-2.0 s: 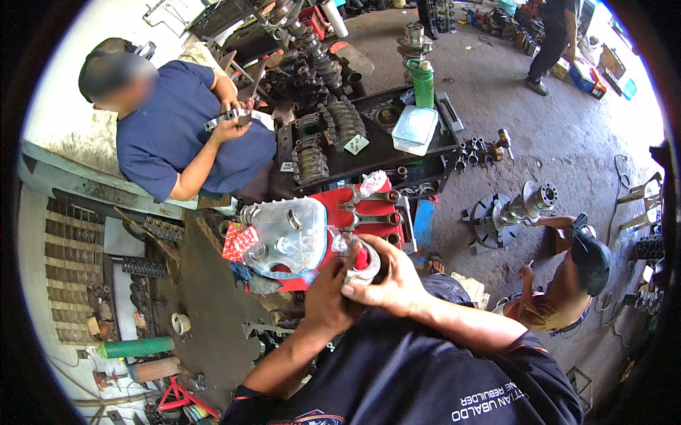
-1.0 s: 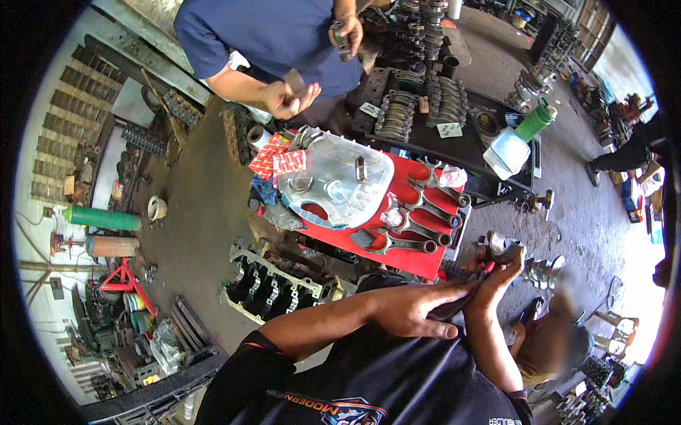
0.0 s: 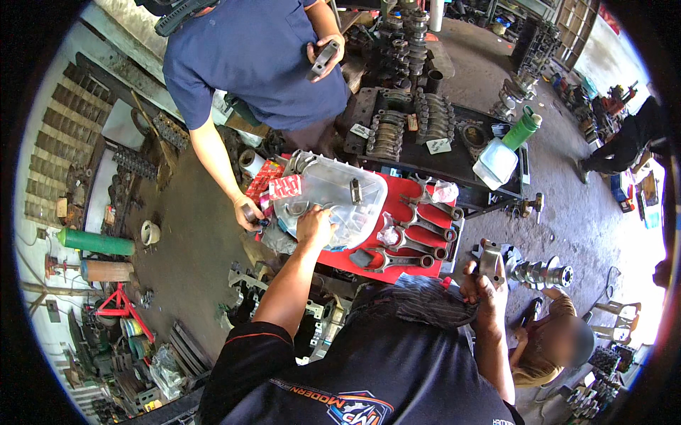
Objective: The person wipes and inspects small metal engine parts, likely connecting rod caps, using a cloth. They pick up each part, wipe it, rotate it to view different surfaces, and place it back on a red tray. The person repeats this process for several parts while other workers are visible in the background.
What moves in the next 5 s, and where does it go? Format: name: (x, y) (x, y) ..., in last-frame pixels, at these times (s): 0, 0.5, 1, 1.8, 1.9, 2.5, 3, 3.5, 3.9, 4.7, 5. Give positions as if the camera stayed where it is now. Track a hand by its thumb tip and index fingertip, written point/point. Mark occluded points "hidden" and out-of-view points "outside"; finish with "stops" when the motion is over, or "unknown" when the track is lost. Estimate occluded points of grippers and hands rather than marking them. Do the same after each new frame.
steel connecting rod cap: (491, 263) (496, 290) (510, 311) (496, 320) (500, 317) (512, 319) (513, 322) (513, 323) (511, 322) (508, 312) (507, 309)
red and blue striped cloth: (452, 295) (458, 297) (490, 301) hidden hidden hidden hidden hidden hidden hidden hidden
curved silver bearing shell: hidden hidden (398, 222) hidden hidden hidden hidden hidden (465, 374) (477, 375) hidden
left hand: (334, 226)/(329, 215) (330, 208)/(328, 200) (399, 229)/(397, 220) (497, 305)/(487, 242) (483, 279)/(478, 241) (464, 371)/(495, 308) (445, 373)/(500, 320) (456, 366)/(497, 301) (455, 394)/(504, 324) (467, 393)/(500, 324) (505, 315)/(483, 260)
right hand: (477, 278)/(486, 245) (456, 322)/(500, 255) (469, 359)/(515, 269) (462, 362)/(505, 273) (468, 360)/(506, 271) (491, 369)/(507, 281) (489, 371)/(509, 283) (488, 372)/(512, 282) (483, 370)/(511, 282) (481, 358)/(507, 275) (477, 355)/(512, 270)

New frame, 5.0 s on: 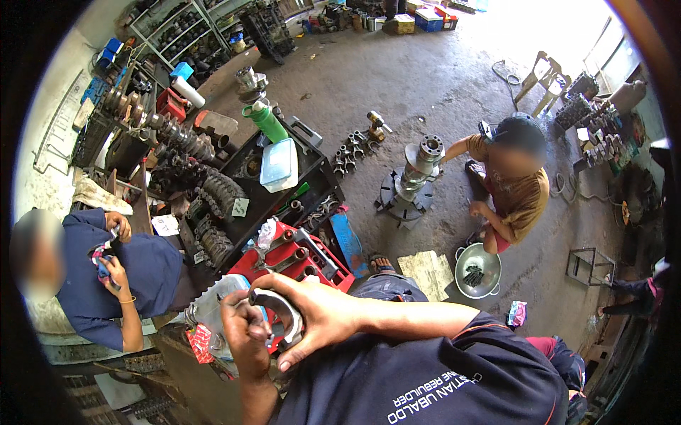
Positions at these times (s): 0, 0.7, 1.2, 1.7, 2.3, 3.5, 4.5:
steel connecting rod cap: (283, 312) (271, 323) (270, 316) (265, 321) (285, 307) (292, 334) (279, 317)
curved silver bearing shell: hidden hidden hidden hidden hidden (239, 344) (198, 320)
left hand: (258, 331)/(248, 295) (261, 312)/(241, 286) (246, 298)/(231, 290) (239, 304)/(233, 291) (277, 313)/(257, 286) (284, 362)/(243, 306) (214, 300)/(196, 289)
right hand: (287, 368)/(254, 285) (264, 367)/(251, 295) (259, 358)/(253, 289) (257, 364)/(250, 292) (295, 361)/(261, 274) (304, 376)/(257, 312) (300, 356)/(260, 300)

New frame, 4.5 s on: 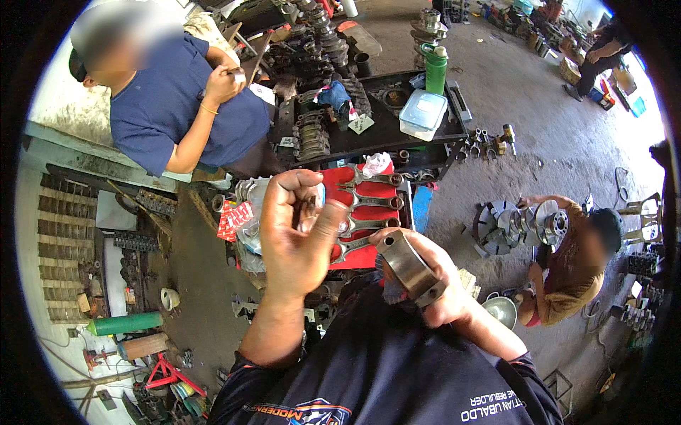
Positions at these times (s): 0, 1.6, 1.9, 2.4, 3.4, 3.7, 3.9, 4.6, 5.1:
steel connecting rod cap: (410, 268) (441, 259) (443, 255) (442, 258) (405, 270) (393, 269) (386, 263) (410, 242) (404, 245)
red and blue striped cloth: (396, 289) (432, 306) (433, 302) (434, 304) hidden hidden hidden hidden hidden
curved silver bearing shell: (305, 216) (434, 262) (437, 259) (438, 260) (401, 272) (393, 273) (384, 266) (408, 246) (400, 249)
left hand: (347, 206)/(326, 179) (419, 295)/(430, 283) (419, 294)/(431, 281) (419, 298)/(433, 285) (391, 282)/(383, 264) (379, 277)/(373, 259) (372, 273)/(370, 261) (396, 265)/(403, 258) (392, 266)/(395, 256)
right hand: (428, 326)/(379, 232) (464, 196)/(399, 260) (462, 197)/(398, 256) (461, 199)/(403, 259) (415, 230)/(391, 258) (407, 243)/(384, 256) (411, 254)/(386, 248) (411, 228)/(409, 216) (403, 229)/(403, 228)

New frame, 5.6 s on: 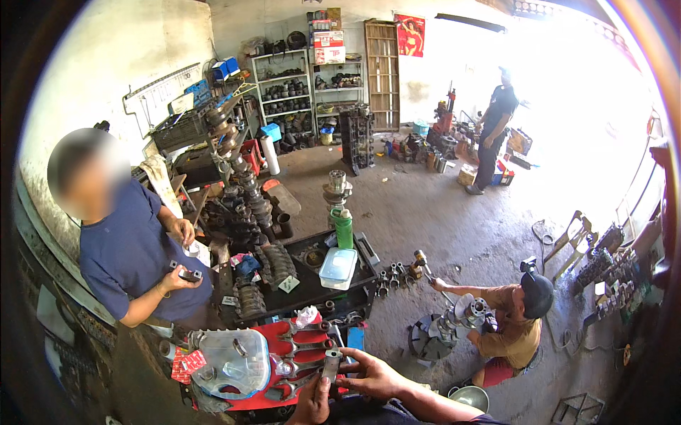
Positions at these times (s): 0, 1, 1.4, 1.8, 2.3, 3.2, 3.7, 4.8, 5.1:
steel connecting rod cap: (331, 367) (338, 361) (340, 360) (340, 358) (330, 356) (337, 357) (356, 347) (369, 350) (377, 348)
red and blue striped cloth: hidden hidden hidden hidden hidden hidden hidden (366, 366) (316, 404)
curved silver bearing shell: (330, 369) (335, 364) (338, 363) (338, 361) (329, 358) (335, 359) (354, 348) (370, 349) (376, 350)
left hand: (322, 381)/(333, 373) (326, 375)/(339, 367) (326, 375)/(343, 365) (328, 378)/(341, 366) (320, 368)/(331, 373) (324, 369)/(336, 371) (341, 370)/(352, 364) (346, 383)/(367, 357) (300, 409)/(322, 394)
right hand: (339, 382)/(335, 354) (336, 379)/(341, 345) (340, 379)/(344, 344) (341, 379)/(345, 343) (331, 372)/(335, 341) (343, 349)/(341, 343) (340, 367)/(357, 324) (364, 387)/(345, 334) (366, 374)/(354, 319)

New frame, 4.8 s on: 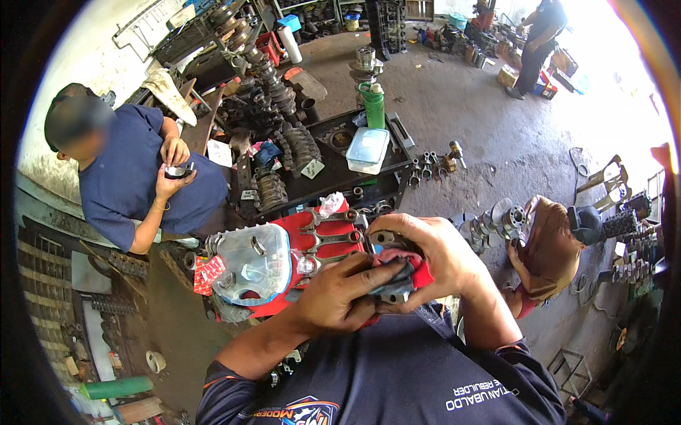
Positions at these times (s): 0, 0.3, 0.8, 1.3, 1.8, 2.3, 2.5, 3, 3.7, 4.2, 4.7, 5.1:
steel connecting rod cap: (404, 253) (413, 252) (357, 271) (346, 289) (347, 296) (374, 288) (383, 255) (403, 256) (352, 261) (275, 264) (244, 265) (246, 247)
red and blue striped cloth: (399, 274) (331, 330) (353, 323) (324, 291) (355, 305) (342, 269) hidden hidden hidden hidden (416, 269) (411, 277)
curved silver bearing shell: (406, 252) (412, 254) (357, 273) (345, 290) (361, 290) (373, 290) (382, 257) (369, 257) (353, 258) (280, 264) (244, 265) (247, 259)
left hand: (371, 296)/(402, 263) (309, 338)/(339, 316) (342, 325)/(364, 291) (326, 287)/(321, 266) (372, 296)/(363, 261) (349, 260)/(332, 247) (372, 288)/(366, 267) (370, 277)/(377, 247) (368, 279)/(350, 256) (296, 260)/(292, 253) (259, 257)/(254, 266) (257, 241)/(252, 250)
right hand: (394, 305)/(375, 229) (399, 288)/(388, 208) (370, 313)/(349, 240) (357, 324)/(338, 251) (361, 331)/(336, 261) (369, 316)/(376, 259) (365, 273)/(388, 237) (400, 243)/(396, 239) (366, 249)/(352, 254) (353, 262)/(351, 255) (429, 221)/(418, 225) (422, 224)/(409, 228)

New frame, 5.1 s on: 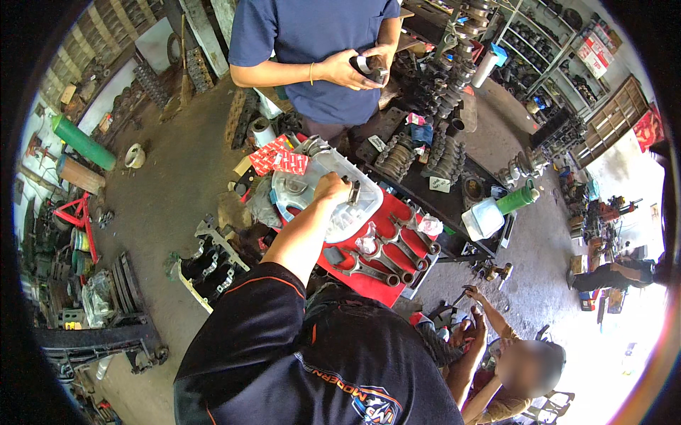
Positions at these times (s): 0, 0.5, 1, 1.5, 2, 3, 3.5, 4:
red and blue striped cloth: (439, 338) (431, 340) (421, 335) hidden hidden (468, 277) (481, 311) (487, 335)
steel connecting rod cap: (315, 146) (315, 146) (317, 144) (393, 192) (466, 317) (493, 357) (463, 340) (460, 354)
left hand: (351, 184)/(336, 184) (337, 179)/(331, 181) (327, 155)/(323, 150) (376, 189)/(392, 183) (444, 300)/(451, 292) (447, 275)/(459, 277) (468, 329)/(485, 292) (461, 336)/(494, 322)
right hand: (485, 316)/(472, 307) (481, 317)/(469, 309) (466, 314)/(458, 307) (396, 297)/(440, 260) (427, 341)/(473, 279) (449, 364)/(496, 324) (436, 337)/(484, 309) (432, 356)/(465, 320)

